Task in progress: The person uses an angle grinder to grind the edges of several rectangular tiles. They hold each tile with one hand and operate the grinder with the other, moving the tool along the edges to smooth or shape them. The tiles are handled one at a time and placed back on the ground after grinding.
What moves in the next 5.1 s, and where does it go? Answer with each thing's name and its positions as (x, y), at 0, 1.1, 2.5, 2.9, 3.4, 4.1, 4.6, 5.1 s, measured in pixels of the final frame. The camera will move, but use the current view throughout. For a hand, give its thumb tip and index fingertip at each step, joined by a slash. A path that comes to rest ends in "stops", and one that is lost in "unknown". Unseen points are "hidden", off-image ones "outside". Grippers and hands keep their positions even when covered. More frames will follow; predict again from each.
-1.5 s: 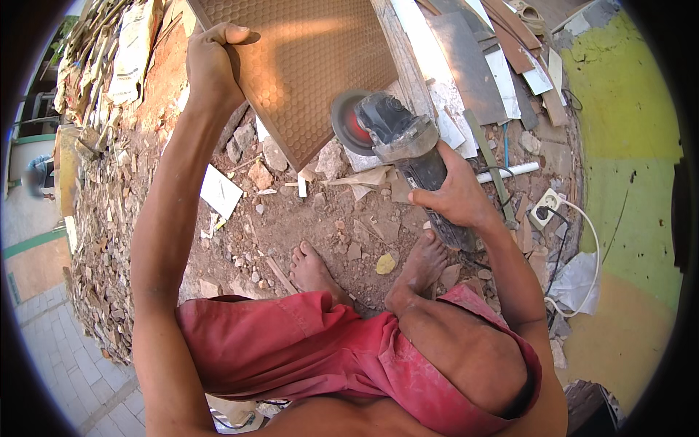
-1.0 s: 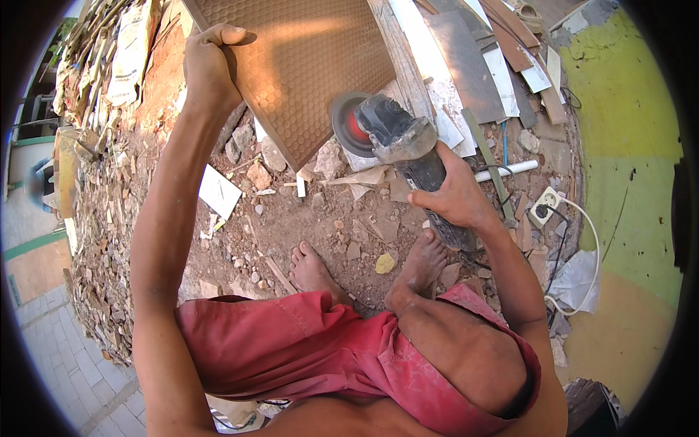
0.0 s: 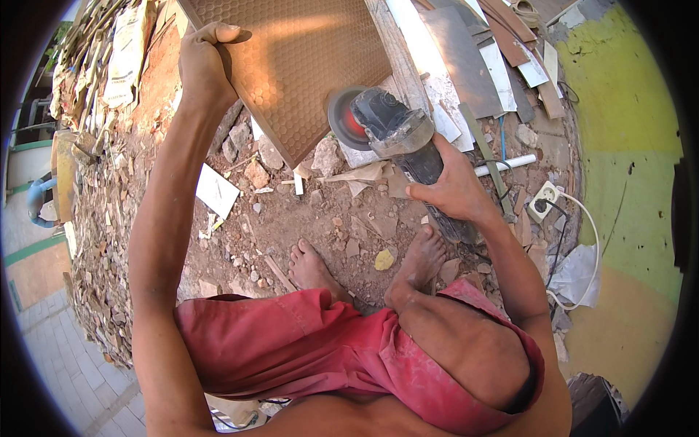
dark gray square tile with brown textured back: (299, 58) (301, 56) (299, 54) (303, 35) (353, 16) (326, 13) (343, 14) (336, 10)
black corded angle grinder: (412, 155) (413, 155) (409, 148) (455, 126) (487, 122) (451, 111) (453, 110) (447, 106)
left hand: (226, 37)/(236, 31) (227, 36)/(237, 29) (222, 34)/(234, 27) outside outside outside outside outside
right hand: (410, 186)/(418, 139) (412, 187)/(419, 142) (408, 179)/(418, 132) (444, 154)/(460, 116) (472, 140)/(486, 112) (439, 133)/(452, 99) (439, 130)/(452, 95) (436, 130)/(451, 93)

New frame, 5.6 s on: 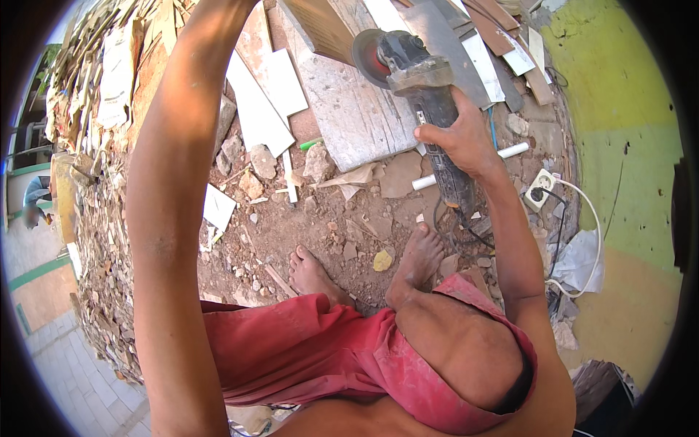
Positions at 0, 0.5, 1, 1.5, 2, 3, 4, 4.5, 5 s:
dark gray square tile with brown textured back: (313, 16) (320, 15) (318, 14) (321, 16) (312, 17) (348, 5) outside (341, 49) (346, 45)
black corded angle grinder: (431, 106) (436, 109) (434, 109) (437, 108) (428, 105) (493, 116) (522, 100) (461, 55) (448, 29)
left hand: outside outside outside outside outside outside outside (276, 32)/(285, 34) (281, 28)/(288, 36)
right hand: (425, 132)/(438, 94) (424, 133)/(436, 95) (422, 133)/(430, 95) (421, 131)/(429, 94) (417, 128)/(426, 90) (494, 113)/(476, 97) (549, 106)/(507, 57) (475, 59)/(431, 28) (449, 30)/(419, 31)

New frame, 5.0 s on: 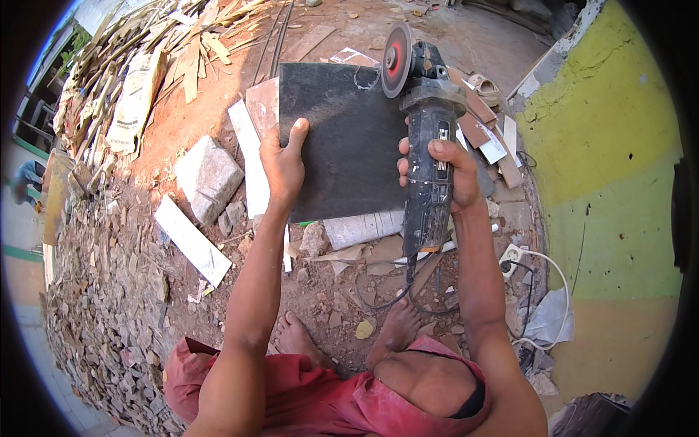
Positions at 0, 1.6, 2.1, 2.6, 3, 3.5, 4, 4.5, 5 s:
dark gray square tile with brown textured back: (349, 142) (354, 143) (355, 140) (357, 142) (362, 190) (358, 197) (356, 194) (356, 194) (366, 200)
black corded angle grinder: (431, 140) (440, 143) (438, 137) (461, 151) (477, 179) (441, 175) (416, 146) (344, 140) (284, 183)
left hand: (302, 120)/(303, 125) (307, 125)/(311, 132) (308, 121)/(311, 127) (298, 121)/(308, 128) (301, 174)/(312, 181) (303, 186)/(282, 189) (429, 232)/(424, 218) (362, 230)/(336, 188) (299, 205)/(305, 207)
right hand: (432, 143)/(410, 140) (442, 148)/(422, 135) (435, 144)/(417, 135) (479, 159)/(442, 120) (497, 184)/(464, 145) (464, 178)/(428, 149) (428, 152)/(402, 147) (336, 180)/(338, 160) (289, 207)/(282, 199)

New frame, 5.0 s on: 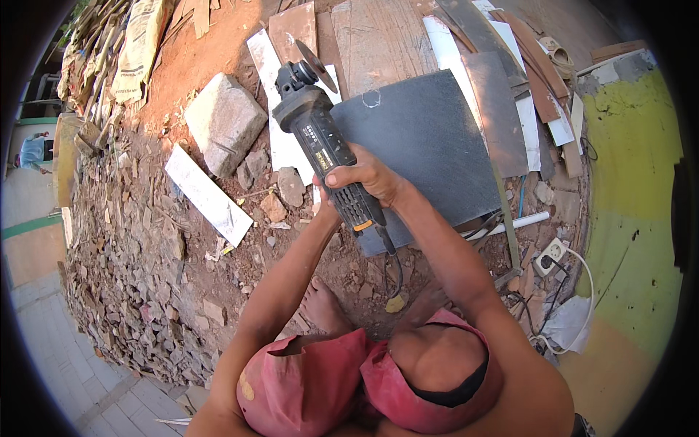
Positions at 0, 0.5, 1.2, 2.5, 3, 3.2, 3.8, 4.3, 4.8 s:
dark gray square tile with brown textured back: (415, 155) (393, 165) stops
left hand: (337, 159)/(344, 160) (335, 175)/(331, 168) (333, 175)/(329, 168) (336, 177)/(329, 166) (336, 177)/(329, 165) (336, 178)/(329, 165) (329, 174)/(327, 168) stops
right hand: (329, 178)/(318, 159) (328, 171)/(313, 165) (330, 170)/(318, 171) (334, 165)/(321, 175) (336, 166)/(322, 178) unknown

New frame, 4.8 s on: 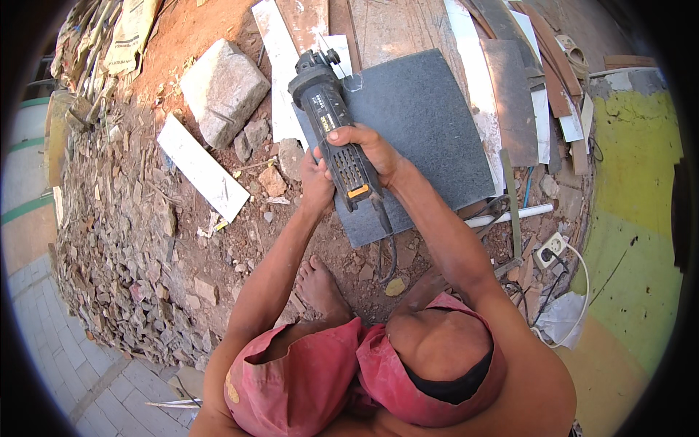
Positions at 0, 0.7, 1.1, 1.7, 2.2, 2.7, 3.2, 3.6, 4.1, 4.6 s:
black corded angle grinder: (329, 118) (334, 120) (335, 122) (332, 122) (337, 109) stops
right hand: (332, 137)/(320, 148) (338, 134)/(321, 144) (340, 138)/(324, 151) (337, 140)/(323, 153) (339, 122)/(322, 134) (340, 120)/(319, 133) (337, 119)/(317, 131) (337, 115)/(315, 132) stops

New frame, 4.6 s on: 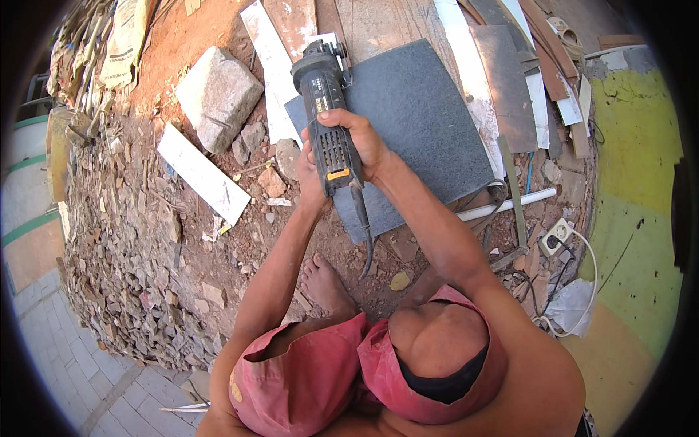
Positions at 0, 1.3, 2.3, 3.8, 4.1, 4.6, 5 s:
left hand: (332, 148)/(327, 138) (312, 144)/(329, 139) (319, 148)/(330, 144) (331, 135)/(329, 127) (332, 132)/(330, 122) (336, 137)/(334, 127) unknown
right hand: (325, 114)/(303, 133) (325, 124)/(305, 140) (313, 127)/(300, 136) (320, 112)/(307, 131) (321, 113)/(305, 131) (320, 109)/(301, 130) (320, 105)/(297, 124)

